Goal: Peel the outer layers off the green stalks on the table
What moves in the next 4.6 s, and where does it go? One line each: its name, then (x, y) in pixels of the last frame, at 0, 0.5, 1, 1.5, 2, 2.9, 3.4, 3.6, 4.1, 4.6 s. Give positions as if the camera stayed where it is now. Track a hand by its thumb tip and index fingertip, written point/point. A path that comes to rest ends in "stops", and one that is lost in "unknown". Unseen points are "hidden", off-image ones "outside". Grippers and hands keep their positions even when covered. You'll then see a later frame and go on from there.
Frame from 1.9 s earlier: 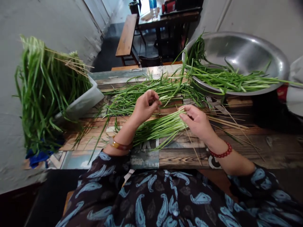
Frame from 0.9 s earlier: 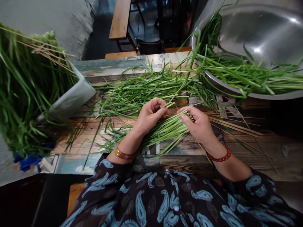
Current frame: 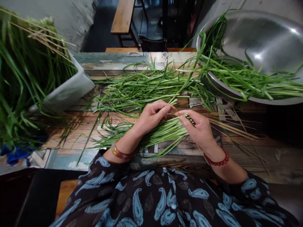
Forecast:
left hand: (173, 107)/(175, 112) (178, 114)/(179, 112) (176, 111)/(178, 112) (176, 113)/(178, 113) (175, 113)/(179, 112) (174, 115)/(174, 116) (174, 114)/(174, 117) stops
right hand: (180, 118)/(175, 116) (180, 118)/(175, 115) (179, 119)/(174, 115) (179, 119)/(173, 115) (179, 119)/(173, 115) (178, 119)/(179, 110) stops

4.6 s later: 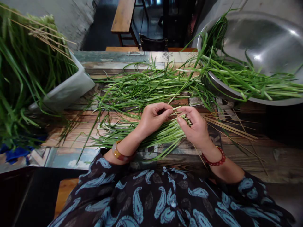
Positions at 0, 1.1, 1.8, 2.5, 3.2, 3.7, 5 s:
bunch of green chives on a bamboo skewer: (166, 133) (166, 134) (160, 125) hidden hidden hidden hidden
left hand: (174, 111)/(174, 113) (173, 114)/(174, 118) (169, 108)/(167, 112) (156, 84)/(144, 104) unknown
right hand: (178, 119)/(178, 111) (178, 119)/(177, 109) (177, 120)/(177, 110) (191, 104)/(184, 104) (170, 117)/(165, 117) (140, 123)/(148, 124) unknown

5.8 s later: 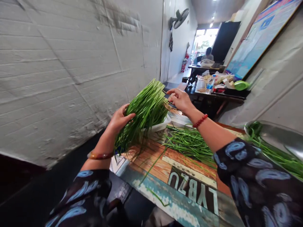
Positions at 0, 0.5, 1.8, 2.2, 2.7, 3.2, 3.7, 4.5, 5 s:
bunch of green chives on a bamboo skewer: (143, 108) (147, 112) (172, 112) stops
single green chive stalk: hidden hidden hidden (230, 164) (211, 154) (223, 153) (221, 162) (215, 165) (216, 165)
left hand: (137, 115)/(133, 106) (152, 118)/(148, 105) (219, 171)/(215, 167) (223, 164)/(232, 150) (209, 136)/(210, 134) (207, 141)/(210, 137) (217, 161)/(219, 158) (213, 153)/(212, 153) (214, 154)/(212, 153)
right hand: (173, 98)/(166, 94) (181, 109)/(177, 104) (228, 160)/(224, 159) (239, 178)/(232, 172) (264, 168)/(262, 167) (241, 161)/(238, 161) (232, 160)/(227, 158) outside/(295, 187) (276, 199)/(270, 182)

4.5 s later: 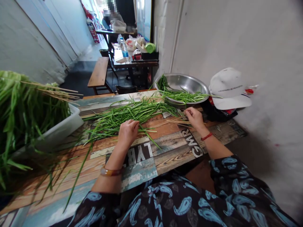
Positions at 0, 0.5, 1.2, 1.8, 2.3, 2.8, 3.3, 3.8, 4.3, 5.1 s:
single green chive stalk: (144, 131) (145, 130) (144, 130) (145, 130) (148, 127) (143, 127) (153, 126) (150, 128) (145, 125) (146, 124)
left hand: (138, 123)/(140, 123) (138, 123)/(140, 123) (137, 123)/(140, 124) (142, 128)/(144, 125) (148, 132)/(151, 127) (127, 120)/(130, 118) (149, 131)/(152, 127) (145, 132)/(147, 132) (144, 125)/(147, 126) (146, 125)/(147, 127)
right hand: (186, 112)/(184, 112) (179, 125)/(175, 117) (181, 115)/(179, 115) (165, 119)/(164, 118) (161, 111)/(162, 111) (170, 123)/(168, 123) (152, 119)/(148, 115) (155, 122)/(152, 118) (153, 130)/(147, 128) (151, 131)/(145, 129)

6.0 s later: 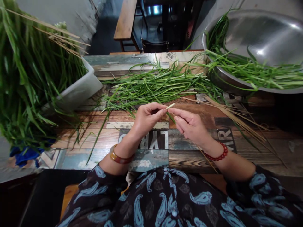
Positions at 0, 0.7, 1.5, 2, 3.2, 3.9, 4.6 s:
single green chive stalk: (169, 107) (168, 108) (173, 112) (166, 110) (168, 110) (169, 110) (172, 114)
left hand: (169, 110)/(169, 111) (166, 110)/(166, 115) (172, 114)/(172, 116) (150, 110)/(150, 116) (169, 113)/(167, 115) (168, 113)/(168, 115) (171, 116)/(171, 120)
right hand: (174, 118)/(165, 111) (172, 117)/(165, 112) (174, 116)/(173, 118) (181, 109)/(179, 104) (172, 119)/(168, 116) (172, 118)/(168, 116) (173, 116)/(173, 112)

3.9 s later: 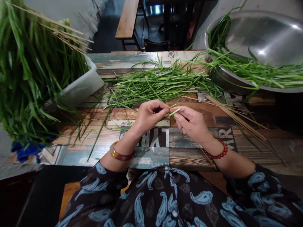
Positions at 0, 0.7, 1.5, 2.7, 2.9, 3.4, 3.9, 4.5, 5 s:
single green chive stalk: (171, 107) (174, 110) (166, 108) (164, 127) (164, 127) (164, 127) (164, 127) (164, 127) (161, 122)
thin bamboo skewer: (201, 149) (202, 152) (201, 149) (201, 157) (201, 157) (201, 157) (201, 157) (201, 157) (193, 145)
single green chive stalk: (173, 113) (174, 114) (165, 112) (164, 129) (164, 129) (164, 129) (164, 129) (164, 129) (161, 124)
small green leaf scrap: hidden hidden hidden hidden hidden (167, 109) (156, 83) hidden hidden
left hand: (170, 110)/(169, 113) (173, 113)/(172, 117) (170, 108)/(169, 116) (153, 87)/(155, 90) (166, 86)/(164, 82) (183, 91)/(177, 99) (194, 101)/(184, 109) (116, 31)/(130, 44) (168, 97)/(167, 101)
right hand: (174, 115)/(170, 114) (174, 113)/(174, 110) (175, 116)/(173, 104) (172, 119)/(167, 113) (190, 102)/(182, 98) (229, 85)/(218, 80) (200, 96)/(193, 95) (187, 108)/(186, 110) (174, 122)/(176, 123)

